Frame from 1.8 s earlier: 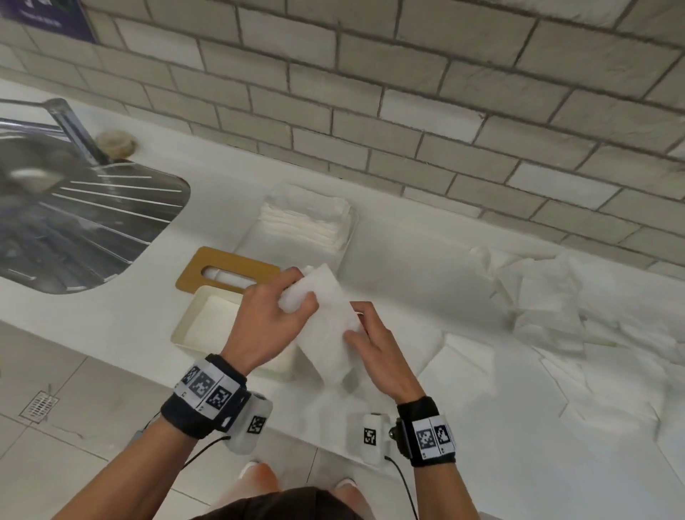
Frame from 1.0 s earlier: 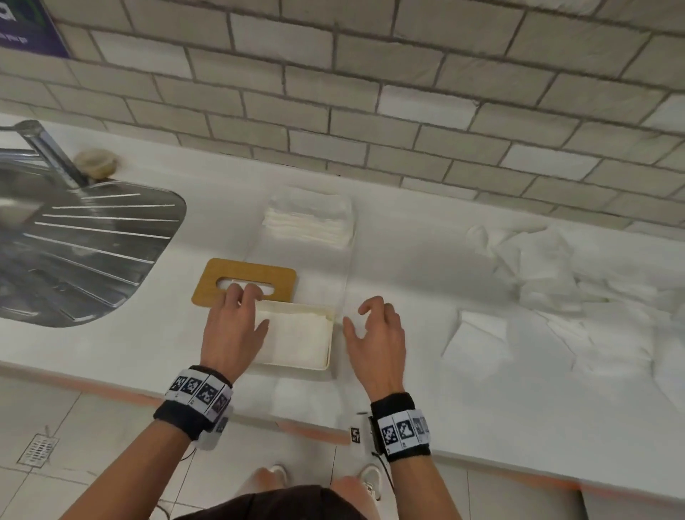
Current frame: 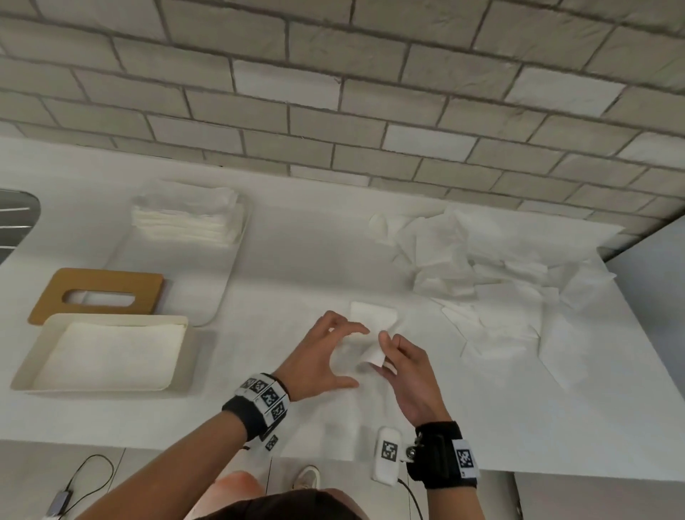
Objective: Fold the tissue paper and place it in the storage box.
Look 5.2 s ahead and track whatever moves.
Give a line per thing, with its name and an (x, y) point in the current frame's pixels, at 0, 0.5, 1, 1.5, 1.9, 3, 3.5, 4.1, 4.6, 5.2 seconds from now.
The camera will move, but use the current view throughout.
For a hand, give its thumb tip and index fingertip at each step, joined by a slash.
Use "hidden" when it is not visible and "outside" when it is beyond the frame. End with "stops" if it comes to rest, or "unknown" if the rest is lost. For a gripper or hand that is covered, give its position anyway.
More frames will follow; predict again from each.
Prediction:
white tissue sheet: (369, 354) (353, 340) (323, 344) (289, 344) (284, 328) (261, 338) (58, 384) outside outside outside
white tissue sheet: (375, 316) (375, 316) (375, 316) (375, 330) (363, 305) (271, 330) (90, 372) outside outside outside
white tissue sheet: hidden hidden hidden hidden hidden hidden (336, 351) (336, 351) (336, 351) (179, 359)
left hand: (360, 379)/(366, 332) (334, 307)/(329, 320) (315, 320)/(308, 309) (284, 327)/(275, 314) (277, 308)/(271, 314) (244, 290)/(273, 299) (131, 311)/(134, 339) (25, 295)/(2, 286) (69, 368)/(53, 333) (153, 377)/(166, 332)
right hand: (380, 335)/(390, 361) (370, 350)/(382, 364) (345, 337)/(355, 323) (377, 315)/(361, 312) (377, 301)/(383, 307) (305, 298)/(313, 307) (197, 325)/(211, 344) (109, 364)/(160, 340) (206, 325)/(222, 318) (187, 364)/(176, 356)

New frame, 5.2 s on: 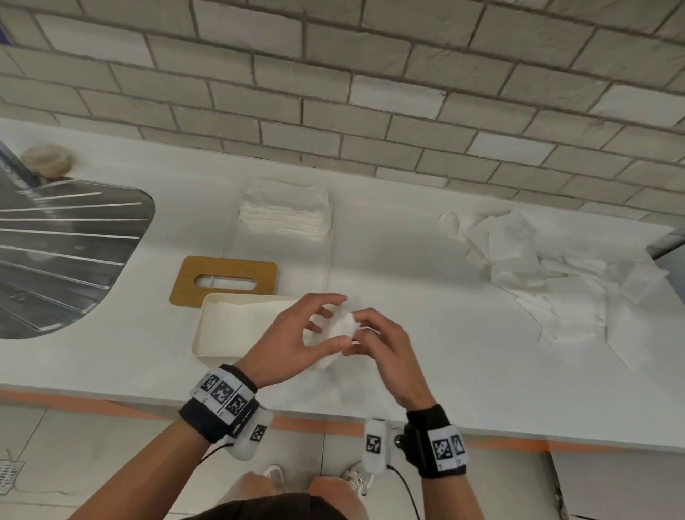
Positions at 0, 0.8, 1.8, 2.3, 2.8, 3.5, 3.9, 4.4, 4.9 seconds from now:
white tissue sheet: (338, 330) (260, 324) (260, 333) (239, 331) stops
white tissue sheet: hidden hidden hidden hidden hidden (511, 327) (525, 310) (520, 326) (542, 347)
white tissue sheet: hidden hidden hidden hidden (638, 324) (567, 346) (571, 347) (591, 330) (653, 313)
left hand: (349, 340)/(348, 305) (227, 310)/(222, 282) (225, 333)/(227, 331) (399, 318)/(400, 314) (488, 345)/(499, 346) (520, 319)/(511, 290) (529, 295)/(521, 287) (512, 311)/(506, 315) (523, 336)/(538, 331)
right hand: (356, 332)/(348, 326) (299, 312)/(310, 309) (291, 330)/(279, 315) (442, 343)/(446, 348) (615, 321)/(639, 314) (555, 356)/(564, 345) (575, 340)/(591, 344) (608, 319)/(607, 305) (649, 312)/(664, 289)

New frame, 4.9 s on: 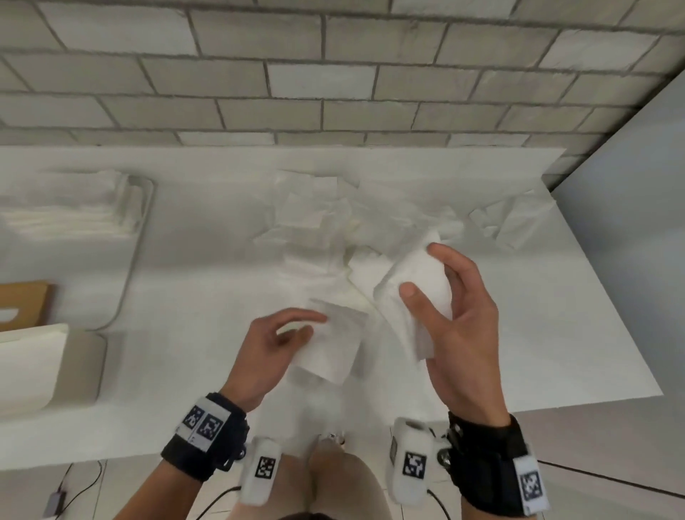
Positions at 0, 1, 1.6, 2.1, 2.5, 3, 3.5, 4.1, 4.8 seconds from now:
white tissue sheet: (332, 341) (271, 378) (253, 384) (241, 398) (226, 396) (226, 396) (226, 396) (224, 397) (153, 387)
white tissue sheet: (412, 292) (322, 380) (275, 278) (243, 379) (223, 395) (223, 395) (223, 395) (222, 398) (150, 389)
white tissue sheet: hidden hidden hidden hidden (300, 347) (290, 353) (254, 357) (239, 382) (195, 362)
left hand: (310, 331)/(323, 323) (250, 376)/(240, 370) (243, 391)/(245, 380) (211, 368)/(237, 400) (234, 382)/(214, 410) (220, 386)/(208, 380) (189, 370)/(218, 378) (212, 370)/(212, 395) (149, 356)/(156, 332)
right hand: (409, 291)/(432, 254) (337, 359)/(350, 350) (285, 264)/(308, 270) (257, 394)/(257, 377) (266, 395)/(266, 381) (278, 355)/(278, 347) (235, 330)/(238, 322) (243, 360)/(260, 353) (175, 376)/(217, 328)

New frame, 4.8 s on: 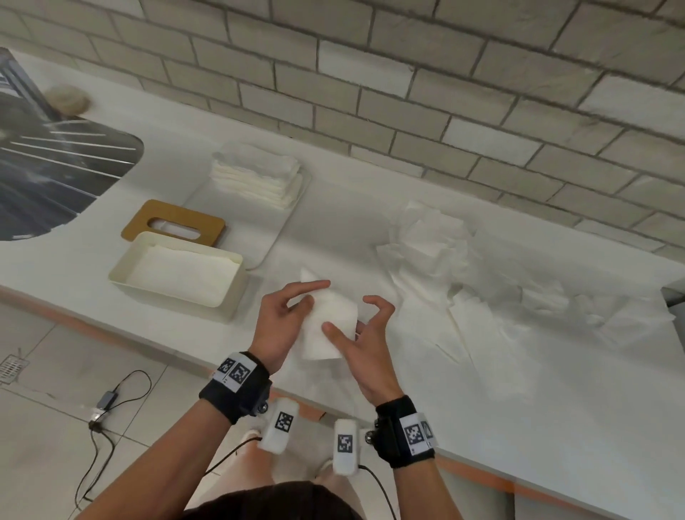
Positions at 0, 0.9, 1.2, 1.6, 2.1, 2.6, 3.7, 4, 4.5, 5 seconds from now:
white tissue sheet: (327, 322) (178, 268) (161, 262) hidden hidden hidden hidden hidden hidden hidden
white tissue sheet: (327, 322) (178, 268) (161, 262) hidden hidden hidden hidden hidden hidden hidden
white tissue sheet: (327, 322) (197, 273) (177, 276) stops
white tissue sheet: hidden hidden hidden (409, 275) (417, 275) (393, 234) (372, 313) (373, 315) (379, 305) (341, 285)
white tissue sheet: hidden hidden hidden (430, 317) (461, 334) (467, 248) (371, 314) (372, 315) (382, 305) (341, 285)
white tissue sheet: hidden hidden hidden hidden hidden hidden (471, 313) (467, 324) (376, 314) (345, 295)
left hand: (311, 301)/(326, 285) (153, 268)/(151, 235) (258, 271)/(260, 262) (384, 301)/(381, 295) (405, 251)/(394, 257) (384, 226)/(374, 223) (365, 300)/(370, 296) (367, 297)/(372, 295) (362, 275)/(378, 281) (315, 263)/(339, 269)
right hand: (328, 323)/(364, 301) (218, 274)/(234, 255) (346, 283)/(354, 283) (422, 317)/(422, 309) (471, 322)/(467, 317) (472, 257)/(486, 220) (466, 322)/(497, 308) (479, 316)/(491, 308) (414, 274)/(423, 281) (372, 270)/(375, 273)

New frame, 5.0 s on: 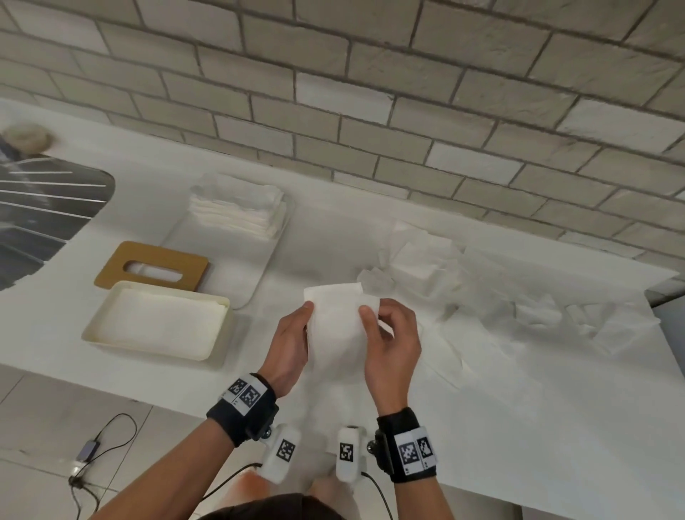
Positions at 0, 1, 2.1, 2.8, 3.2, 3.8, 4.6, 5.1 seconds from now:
white tissue sheet: (337, 330) (186, 312) (133, 322) hidden hidden hidden hidden hidden
white tissue sheet: (337, 330) (187, 312) (133, 322) hidden hidden hidden hidden hidden
white tissue sheet: (340, 330) (217, 304) (152, 321) stops
white tissue sheet: hidden hidden hidden (409, 347) (378, 347) (344, 367) (349, 354) (331, 339)
white tissue sheet: hidden hidden (460, 339) (492, 335) (496, 325) (472, 346) (465, 333) (439, 350)
left hand: (307, 306)/(333, 308) (156, 290)/(136, 276) (251, 315)/(240, 307) (410, 357)/(402, 352) (367, 335)/(357, 334) (320, 354)/(320, 373) (322, 341)/(321, 320) (317, 285)/(327, 317)
right hand: (369, 311)/(372, 313) (244, 328)/(259, 327) (428, 355)/(443, 360) (501, 343)/(506, 357) (475, 336)/(477, 320) (366, 384)/(338, 353) (470, 328)/(478, 327) (334, 316)/(340, 314)

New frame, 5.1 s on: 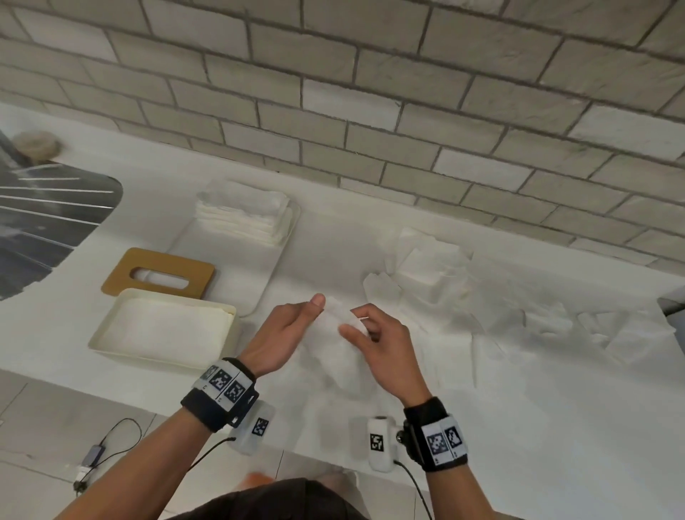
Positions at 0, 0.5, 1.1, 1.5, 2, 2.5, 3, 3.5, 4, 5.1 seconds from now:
white tissue sheet: (337, 348) (247, 327) (178, 323) (184, 327) (181, 331) (163, 328) stops
white tissue sheet: (449, 359) (449, 359) (449, 359) (449, 359) (449, 359) (449, 359) (452, 340) (474, 325) (356, 350) (343, 424)
white tissue sheet: (380, 289) (380, 289) (380, 289) (380, 289) (380, 289) (380, 289) (381, 288) (367, 307) (349, 352) (343, 424)
left hand: (325, 296)/(334, 327) (232, 304)/(232, 305) (127, 312)/(113, 304) (136, 312)/(131, 310) (150, 320)/(144, 308) (241, 318)/(231, 313) (397, 331)/(382, 298) (364, 296)/(362, 288) (339, 315)/(361, 323) (316, 409)/(316, 397)
right hand: (342, 326)/(348, 324) (237, 327)/(256, 314) (209, 327)/(214, 309) (210, 319)/(215, 316) (196, 330)/(196, 317) (328, 339)/(324, 337) (433, 339)/(473, 331) (484, 312)/(494, 303) (365, 341)/(377, 315) (380, 438)/(403, 420)

